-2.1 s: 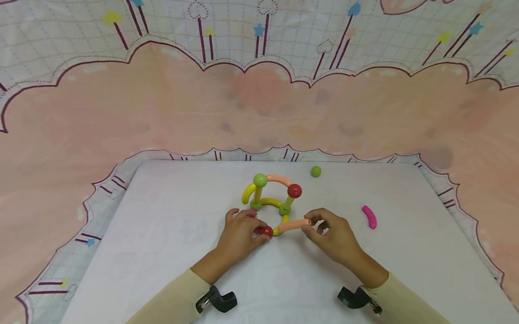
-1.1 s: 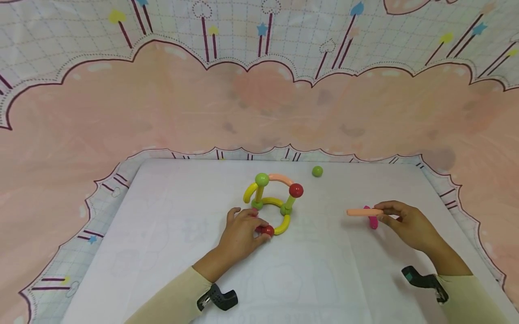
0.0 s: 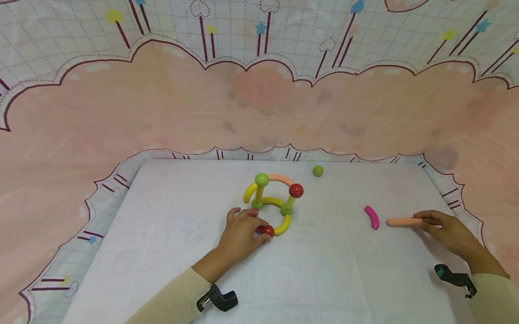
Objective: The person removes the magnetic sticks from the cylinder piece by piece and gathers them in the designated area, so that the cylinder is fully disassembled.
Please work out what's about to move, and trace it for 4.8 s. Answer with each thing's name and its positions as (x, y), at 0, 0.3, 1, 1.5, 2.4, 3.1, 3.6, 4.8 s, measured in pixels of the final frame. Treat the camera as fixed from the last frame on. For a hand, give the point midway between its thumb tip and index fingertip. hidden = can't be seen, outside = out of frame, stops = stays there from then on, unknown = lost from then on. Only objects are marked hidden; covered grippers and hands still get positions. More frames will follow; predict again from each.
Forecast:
curved yellow magnetic stick: (249, 191) (249, 191) (249, 191) (249, 191) (249, 191) (249, 192) (251, 202) (259, 216)
curved peach magnetic stick: (281, 178) (281, 178) (281, 178) (281, 178) (281, 178) (280, 178) (278, 181) (264, 181)
red magnetic ball: (297, 191) (297, 191) (297, 191) (297, 191) (297, 191) (296, 190) (296, 188) (282, 177)
left hand: (264, 233) (264, 233) (264, 233) (264, 232) (244, 217) (253, 215) (251, 220) (247, 232)
right hand: (409, 219) (409, 220) (411, 219) (403, 209) (310, 220) (280, 229) (280, 230) (287, 220)

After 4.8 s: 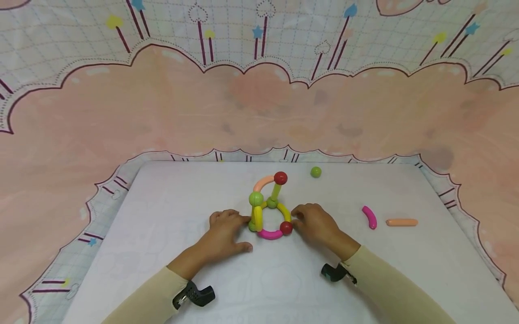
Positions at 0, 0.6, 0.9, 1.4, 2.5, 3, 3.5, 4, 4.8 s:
curved yellow magnetic stick: (258, 217) (265, 223) (268, 225) (269, 225) (268, 223) (270, 223) (275, 222) (279, 216) (313, 209)
curved peach magnetic stick: (263, 182) (257, 188) (257, 190) stops
right hand: (286, 220) (287, 215) (288, 214) (283, 210) (263, 232) (265, 231) (268, 228) (273, 224) (309, 213)

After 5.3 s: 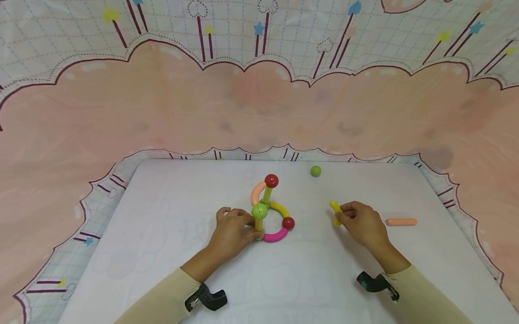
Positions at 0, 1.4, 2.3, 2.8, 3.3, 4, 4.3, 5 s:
curved yellow magnetic stick: (337, 210) (357, 218) (361, 215) (364, 214) stops
right hand: (334, 211) (359, 216) (356, 222) (356, 217) (324, 211) (272, 220) (262, 216) (259, 222)

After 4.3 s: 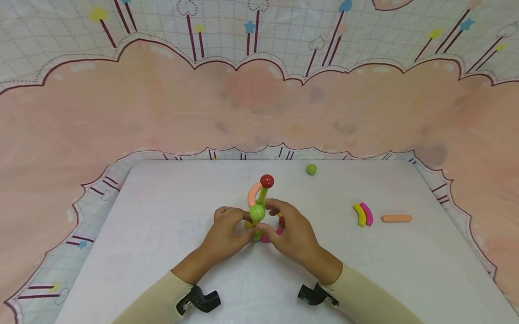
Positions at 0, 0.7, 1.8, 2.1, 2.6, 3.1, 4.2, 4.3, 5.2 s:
left hand: (250, 225) (251, 222) (250, 207) (247, 207) (246, 207) stops

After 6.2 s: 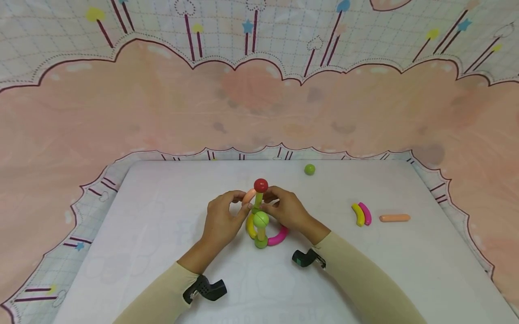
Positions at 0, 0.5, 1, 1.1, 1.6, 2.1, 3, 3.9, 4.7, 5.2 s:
curved peach magnetic stick: (248, 195) (248, 195) (247, 194) (246, 193) (246, 194) (248, 195) (246, 196) (216, 203) (191, 219) (192, 223)
left hand: (244, 200) (244, 199) (243, 199) (242, 198) (241, 199) (244, 200) (241, 199) (209, 207) (183, 221) (185, 219)

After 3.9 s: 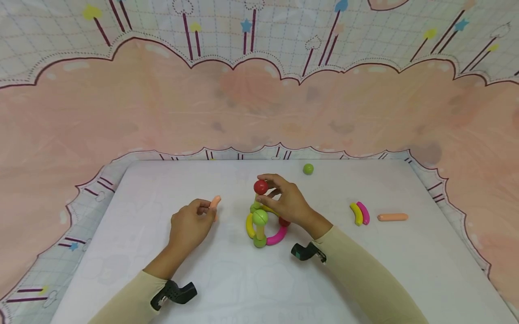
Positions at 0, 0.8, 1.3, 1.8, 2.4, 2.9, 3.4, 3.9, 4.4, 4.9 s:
curved peach magnetic stick: (214, 202) (190, 218) stops
red magnetic ball: (260, 186) (261, 188) (262, 188) (263, 187) (264, 188) (264, 188) (261, 188) (257, 189) (258, 190) (273, 183)
left hand: (208, 207) (181, 221) (184, 219) (187, 226) (186, 224) (196, 213) (242, 205) (252, 200) stops
right hand: (253, 190) (253, 191) (254, 190) (255, 191) (255, 191) (255, 190) (253, 191) (249, 193) (250, 192) (264, 185)

